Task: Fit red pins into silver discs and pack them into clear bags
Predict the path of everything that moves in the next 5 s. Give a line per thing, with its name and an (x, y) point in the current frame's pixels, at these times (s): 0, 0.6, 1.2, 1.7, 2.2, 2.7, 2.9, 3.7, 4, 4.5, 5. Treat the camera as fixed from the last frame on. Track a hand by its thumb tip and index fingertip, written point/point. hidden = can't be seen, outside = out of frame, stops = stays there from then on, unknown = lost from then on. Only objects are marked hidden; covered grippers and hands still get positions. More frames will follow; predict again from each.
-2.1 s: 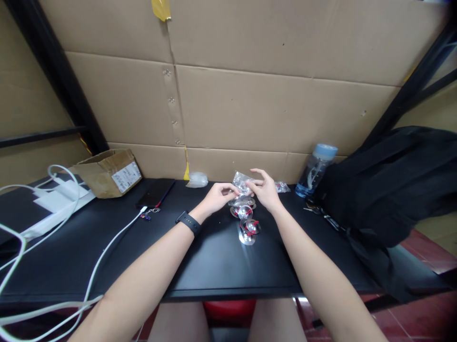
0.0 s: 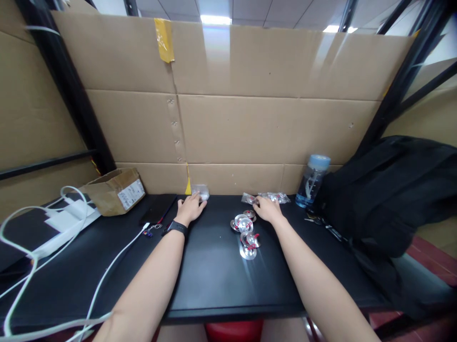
clear plastic bag: (249, 199) (256, 196) (243, 201) (241, 203) (235, 195) (235, 195) (234, 198) (235, 204) (239, 197) (199, 189) (202, 193)
left hand: (205, 201)/(204, 201) (220, 203)/(222, 197) (241, 219)/(239, 201) (241, 215)/(243, 210) (229, 195)/(221, 191) (234, 199)/(235, 197) (236, 205)/(239, 196) (236, 210)/(232, 183) (243, 221)/(248, 207) (200, 195)/(203, 196) (201, 205)/(207, 201)
right hand: (254, 203)/(254, 202) (257, 196)/(255, 193) (243, 198)/(243, 199) (241, 195)/(239, 198) (241, 198)/(250, 192) (240, 197)/(240, 192) (240, 203)/(239, 196) (241, 203)/(241, 188) (242, 202)/(246, 189) (269, 196)/(267, 187) (275, 204)/(273, 192)

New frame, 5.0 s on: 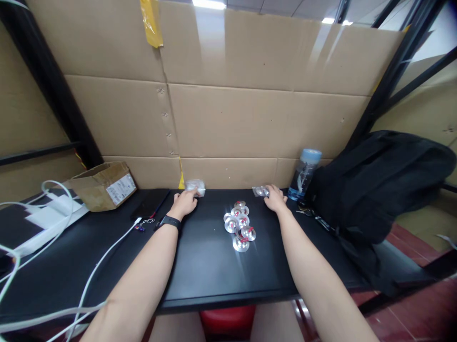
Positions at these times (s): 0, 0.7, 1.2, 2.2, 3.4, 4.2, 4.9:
clear plastic bag: (261, 191) (260, 193) (260, 193) (259, 192) (236, 191) (235, 189) (232, 189)
left hand: (194, 200)/(201, 196) (195, 202)/(208, 193) (195, 203)/(207, 195) (194, 202)/(209, 188) (234, 201)/(235, 199) (235, 204)/(236, 204) (234, 197)/(234, 196)
right hand: (268, 198)/(266, 186) (265, 198)/(265, 188) (262, 200)/(259, 192) (265, 191)/(264, 191) (240, 187)/(240, 186) (244, 183)/(241, 178) (238, 190)/(243, 188)

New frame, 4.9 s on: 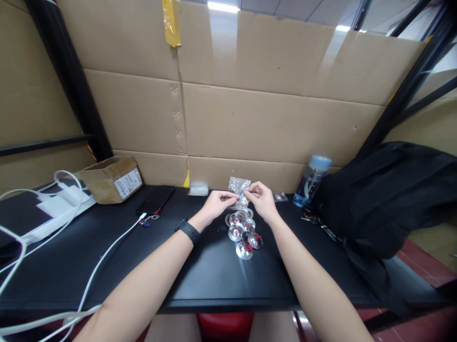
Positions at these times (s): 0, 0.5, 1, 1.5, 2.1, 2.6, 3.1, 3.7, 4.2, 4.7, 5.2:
clear plastic bag: (239, 191) (238, 194) (241, 191) (237, 191) (201, 188) stops
clear plastic bag: hidden hidden hidden hidden hidden (264, 195) (264, 195) (267, 195) (242, 197) stops
silver disc with red pin: hidden hidden hidden hidden hidden (264, 195) (264, 195) (269, 195) (244, 197) (243, 199) (245, 201)
left hand: (240, 199)/(240, 198) (239, 205)/(237, 182) (242, 220)/(242, 194) (232, 201)/(236, 203) (200, 200)/(205, 196) (200, 198)/(204, 194) (201, 199)/(205, 190) (203, 199)/(207, 193) (235, 199)/(236, 193) (239, 216)/(239, 196) (240, 218)/(242, 201)
right hand: (244, 192)/(250, 190) (242, 202)/(240, 188) (244, 201)/(247, 177) (244, 200)/(242, 179) (255, 195)/(254, 184) (279, 198)/(275, 191) (273, 200)/(271, 194) (280, 200)/(277, 195) (237, 206)/(241, 196) (243, 194)/(242, 194) (246, 189)/(241, 191)

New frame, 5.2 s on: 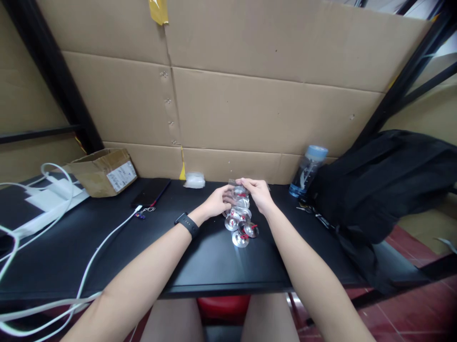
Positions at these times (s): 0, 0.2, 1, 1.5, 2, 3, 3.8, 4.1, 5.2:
clear plastic bag: (239, 191) (238, 190) (233, 187) (234, 184) (235, 182) (232, 185) (196, 178) stops
silver disc with red pin: (241, 192) (240, 191) (233, 187) (233, 190) (217, 221) stops
left hand: (236, 208)/(238, 192) (240, 202)/(240, 192) (230, 181)/(233, 182) (234, 185)/(233, 181) (233, 188)/(231, 186) (230, 194)/(236, 196) (200, 190)/(202, 187) (202, 190)/(201, 187) (201, 189)/(203, 182)
right hand: (241, 180)/(237, 183) (241, 179)/(237, 182) (238, 190)/(238, 189) (241, 184)/(244, 182) (241, 184)/(240, 178) (238, 187)/(236, 174) (243, 192)/(241, 193) (265, 194)/(262, 186) (259, 195)/(263, 192)

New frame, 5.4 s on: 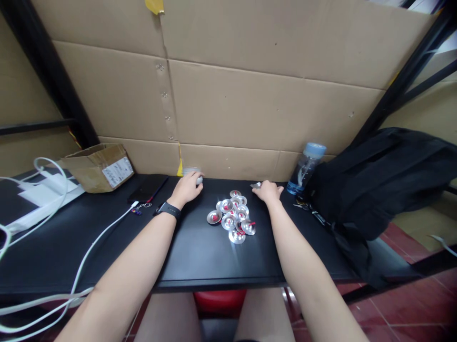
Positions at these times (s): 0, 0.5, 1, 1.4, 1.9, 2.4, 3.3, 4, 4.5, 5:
clear plastic bag: (257, 185) (259, 185) (233, 185) (233, 185) (233, 182) (230, 178) (230, 182) (231, 181) (231, 177) (192, 170)
left hand: (202, 184)/(205, 177) (206, 184)/(209, 181) (222, 180)/(225, 181) (232, 201)/(233, 195) (229, 185)/(229, 180) (225, 180)/(226, 180) (228, 188)/(232, 189) (222, 188)/(229, 176) (228, 194)/(236, 187) (187, 177)/(190, 181)
right hand: (254, 189)/(260, 190) (260, 183)/(261, 186) (238, 180)/(238, 182) (238, 180)/(238, 183) (237, 177)/(236, 178) (238, 181)/(243, 167) (237, 187)/(234, 185) (237, 189)/(238, 170) (234, 187)/(236, 170) (239, 182)/(240, 172)

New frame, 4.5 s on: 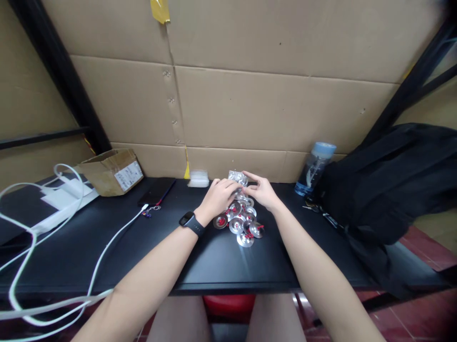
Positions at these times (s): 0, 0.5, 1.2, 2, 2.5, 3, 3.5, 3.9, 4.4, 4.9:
clear plastic bag: (238, 180) (199, 173) stops
silver disc: hidden (243, 196) (243, 196) (243, 197) (243, 196) (240, 188) (240, 189) (259, 191) (261, 190) (241, 190)
small red pin: hidden hidden hidden hidden hidden (236, 183) (234, 188) (221, 196) (232, 203) (235, 186)
left hand: (235, 196)/(243, 189) (194, 180)/(197, 183) (203, 187)/(204, 186) (206, 188)/(206, 183) (206, 189)/(208, 184) (229, 188)/(231, 186) (233, 190)/(234, 191) (218, 196)/(217, 198) (235, 210)/(233, 209) (236, 188)/(236, 190)
right hand: (241, 189)/(242, 172) (246, 184)/(247, 174) (247, 191)/(244, 185) (242, 194)/(239, 196) (242, 197)/(237, 199) (238, 192)/(231, 183) (234, 196)/(231, 182) (255, 196)/(255, 188) (255, 195)/(256, 190) (236, 192)/(235, 185)

